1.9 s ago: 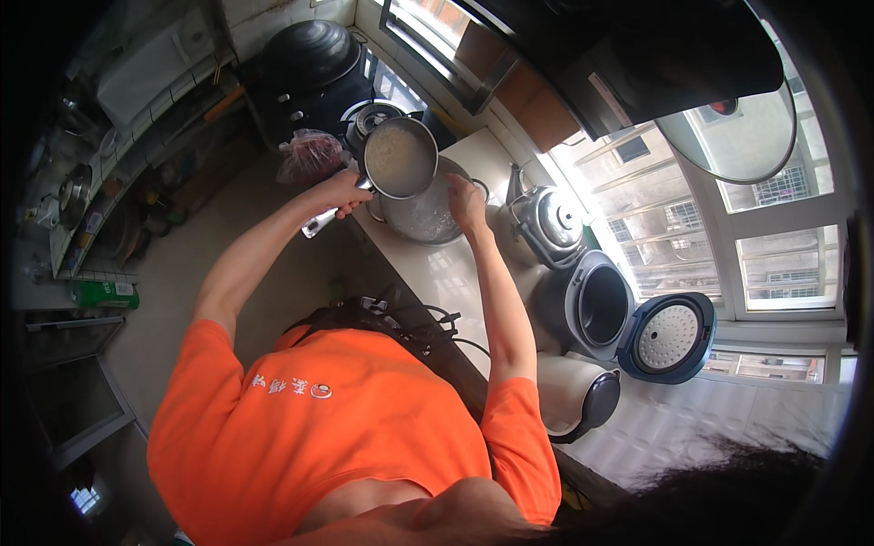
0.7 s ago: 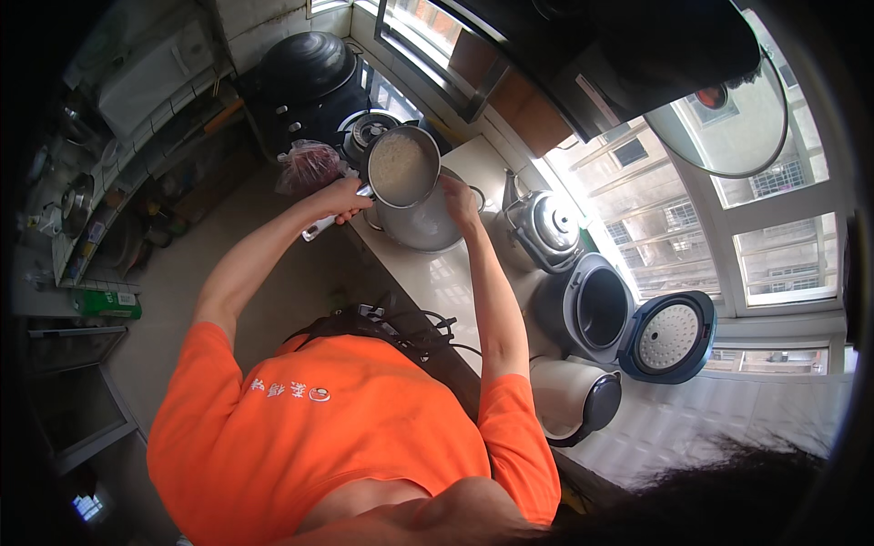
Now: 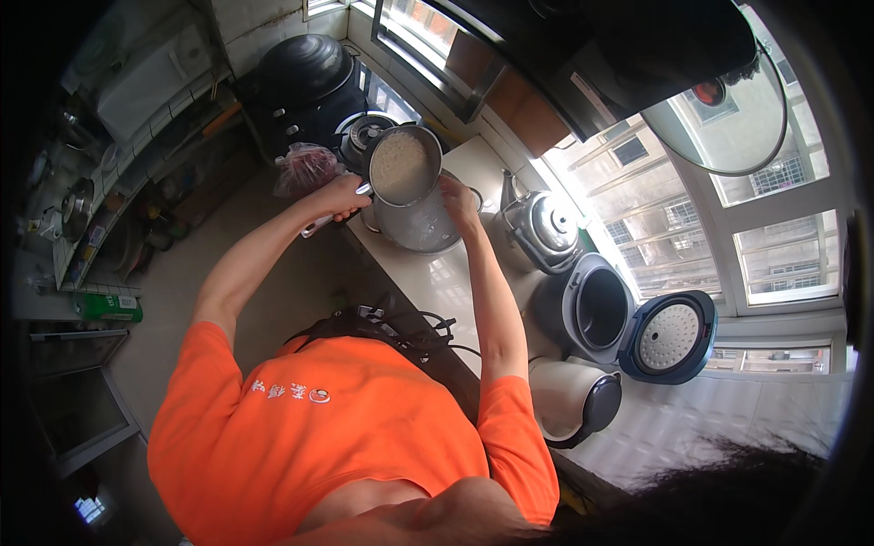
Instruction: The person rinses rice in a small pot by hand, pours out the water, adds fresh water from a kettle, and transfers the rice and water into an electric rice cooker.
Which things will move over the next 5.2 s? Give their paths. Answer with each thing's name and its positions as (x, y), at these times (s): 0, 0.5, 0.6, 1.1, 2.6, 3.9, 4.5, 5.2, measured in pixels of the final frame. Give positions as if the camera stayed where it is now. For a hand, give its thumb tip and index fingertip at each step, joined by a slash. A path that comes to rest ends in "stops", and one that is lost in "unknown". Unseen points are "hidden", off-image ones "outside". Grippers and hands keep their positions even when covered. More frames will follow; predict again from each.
small steel saucepan with long handle: (404, 165) (405, 163) (405, 163) (408, 162) (407, 160) (395, 153) (511, 179) (612, 281)
left hand: (367, 203)/(361, 202) (367, 200)/(364, 197) (367, 199)/(365, 195) (368, 198)/(366, 191) (364, 194)/(362, 179) (361, 189)/(351, 190) (459, 199)/(443, 191) (571, 273)/(569, 266)
right hand: (448, 195)/(439, 175) (447, 194)/(438, 174) (447, 195)/(439, 174) (447, 194)/(439, 174) (448, 197)/(441, 175) (452, 241)/(462, 239) (453, 239)/(462, 239) (606, 316)/(603, 312)

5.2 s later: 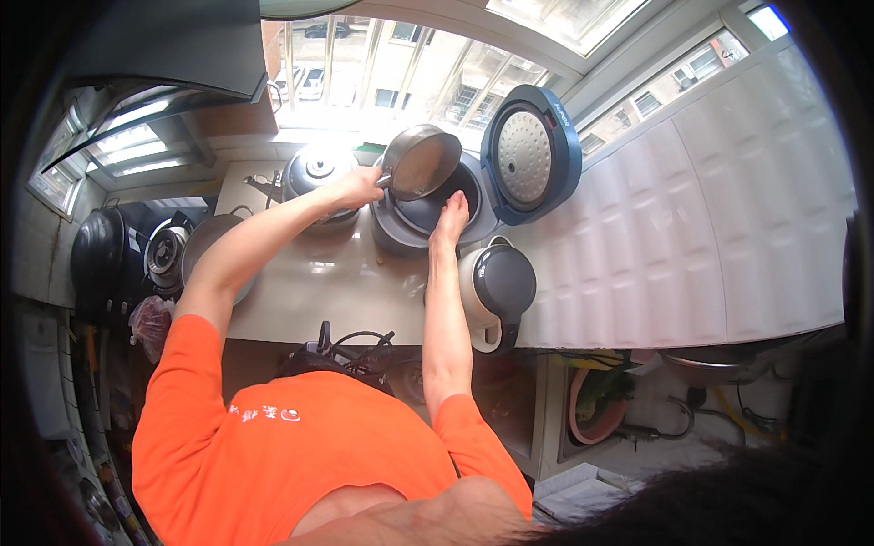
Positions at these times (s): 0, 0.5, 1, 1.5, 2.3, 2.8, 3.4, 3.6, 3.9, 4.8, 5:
small steel saucepan with long handle: (421, 161) (435, 185) (437, 181) (438, 179) (300, 160) (224, 278) (285, 314) stops
steel kettle with black handle: (321, 177) (321, 177) (321, 177) (321, 177) (321, 177) (315, 197) (314, 198) (308, 207) (297, 216) stops
left hand: (375, 194)/(371, 188) (386, 195)/(385, 190) (386, 186)/(388, 180) (388, 188)/(390, 181) (288, 221)/(276, 236) (243, 328)/(237, 338) (295, 358)/(287, 365) stops
right hand: (454, 190)/(452, 187) (465, 207)/(461, 201) (467, 212)/(463, 205) (465, 211)/(458, 203) (376, 163)/(373, 162) (315, 161)/(337, 170) (306, 169)/(319, 165) (292, 196)/(317, 184) (274, 227)/(305, 205) (272, 243)/(301, 216) (276, 226)/(306, 203)

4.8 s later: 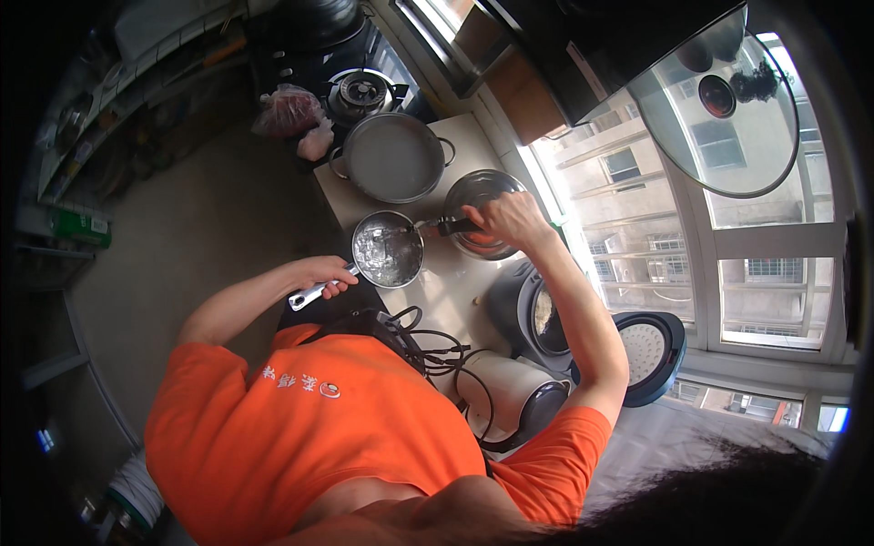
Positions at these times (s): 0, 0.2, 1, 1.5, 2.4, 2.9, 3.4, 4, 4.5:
small steel saucepan with long handle: (388, 248) (389, 247) (439, 200) (566, 248) (584, 292) stops
steel kettle with black handle: (486, 214) (490, 214) (501, 229) (490, 222) stops
left hand: (355, 282)/(346, 279) (356, 280)/(346, 278) (376, 241)/(369, 239) (497, 260)/(496, 254) (546, 285)/(542, 277) (557, 278)/(552, 269) (571, 276)/(563, 272) (545, 276)/(546, 274) (569, 275)/(561, 268)
right hand: (468, 210)/(500, 222) (483, 205)/(511, 221) (541, 207)/(538, 224) (516, 268)/(522, 258) (505, 311)/(508, 309) stops

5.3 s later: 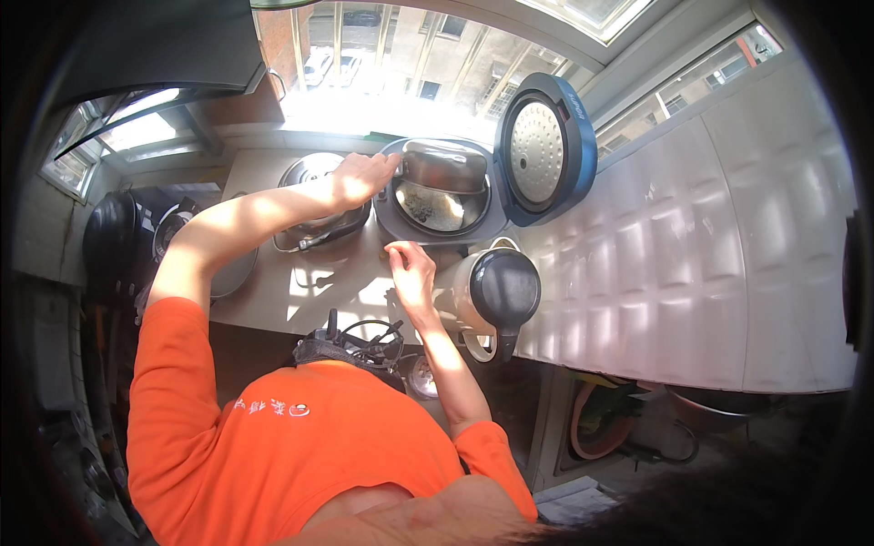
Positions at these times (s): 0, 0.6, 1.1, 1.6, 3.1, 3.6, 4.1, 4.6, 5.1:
small steel saucepan with long handle: (444, 165) (406, 137) (213, 216) (211, 262) (227, 250) (210, 254) (232, 192) (359, 144) (397, 116)
steel kettle with black handle: (322, 201) (322, 201) (325, 198) (309, 201) (309, 181) (319, 181) (327, 179) (318, 184) (318, 184)
left hand: (383, 175)/(388, 162) (381, 181)/(376, 181) (214, 277)/(220, 283) (226, 304)/(226, 312) (240, 286)/(240, 294) (220, 299)/(225, 307) (230, 258)/(227, 267) (327, 207)/(329, 207) (364, 154)/(360, 155)
right hand: (394, 251)/(392, 246) (372, 247)/(370, 239) (341, 203)/(340, 198) (277, 160)/(309, 161) (257, 146)/(273, 141) (314, 118)/(340, 127) (317, 180)/(342, 187) (361, 238)/(360, 229) (373, 261)/(371, 257)

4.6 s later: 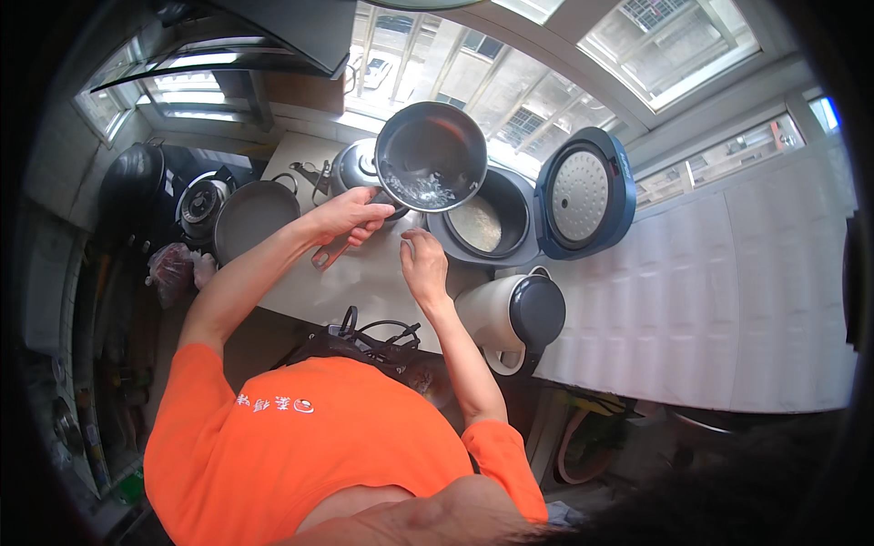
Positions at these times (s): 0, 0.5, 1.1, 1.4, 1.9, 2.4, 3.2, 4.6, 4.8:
small steel saucepan with long handle: (430, 157) (460, 137) (510, 165) (529, 161) (523, 147) (499, 149) (471, 118) (497, 145) (496, 146)
left hand: (389, 209)/(388, 209) (425, 165)/(419, 165) (456, 179)/(453, 165) (468, 163)/(468, 149) (459, 158)/(458, 143) (442, 166)/(438, 151) (436, 160)/(429, 153) (440, 172)/(435, 156) (440, 176)/(436, 159)
right hand: (406, 244)/(406, 235) (413, 268)/(411, 263) (422, 273)/(419, 268) (421, 272)/(419, 269) (414, 275)/(411, 269) (424, 268)/(424, 261) (438, 227)/(440, 218) (438, 231)/(444, 228) (440, 233)/(445, 230)

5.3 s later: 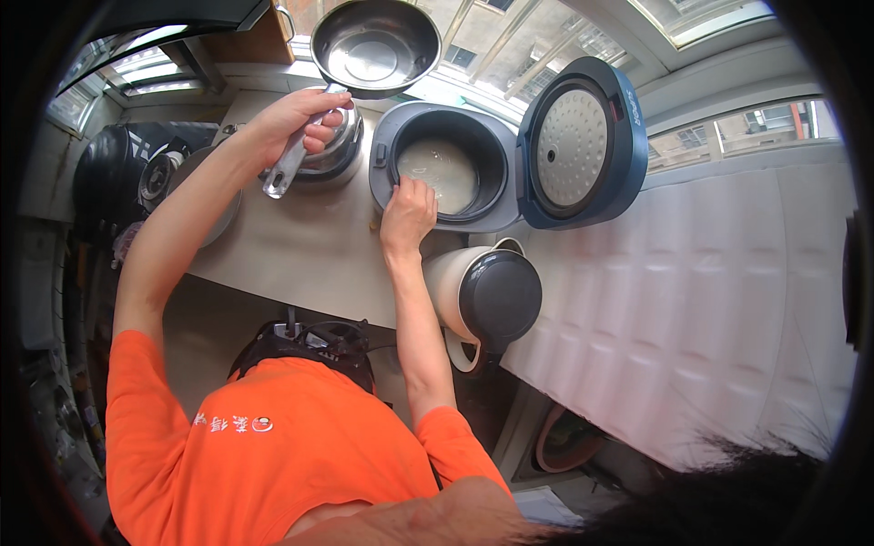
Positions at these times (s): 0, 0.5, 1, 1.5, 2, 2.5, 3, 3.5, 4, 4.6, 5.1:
small steel saucepan with long handle: (376, 46) (350, 52) (296, 57) (240, 94) (194, 121) (179, 163) (198, 169) (201, 174) (181, 182) (292, 99) (444, 117)
steel kettle with black handle: (320, 143) (320, 143) (320, 143) (320, 143) (306, 132) (284, 147) (264, 143) (256, 143) (273, 130) (285, 168) (285, 168)
left hand: (348, 96)/(348, 106) (317, 96)/(322, 110) (259, 101)/(268, 113) (207, 145)/(217, 156) (175, 177)/(183, 187) (184, 204)/(182, 211) (202, 212)/(200, 219) (204, 216)/(201, 221) (181, 229)/(183, 237) (249, 168)/(238, 175) (385, 148)/(381, 131)
right hand: (402, 188)/(403, 184) (400, 189)/(404, 179) (399, 186)/(405, 179) (295, 180)/(304, 169) (297, 178)/(306, 165) (274, 99)/(291, 88) (226, 114)/(242, 99) (224, 123)/(242, 103) (297, 93)/(314, 80) (381, 173)/(398, 152) (455, 184)/(481, 162)

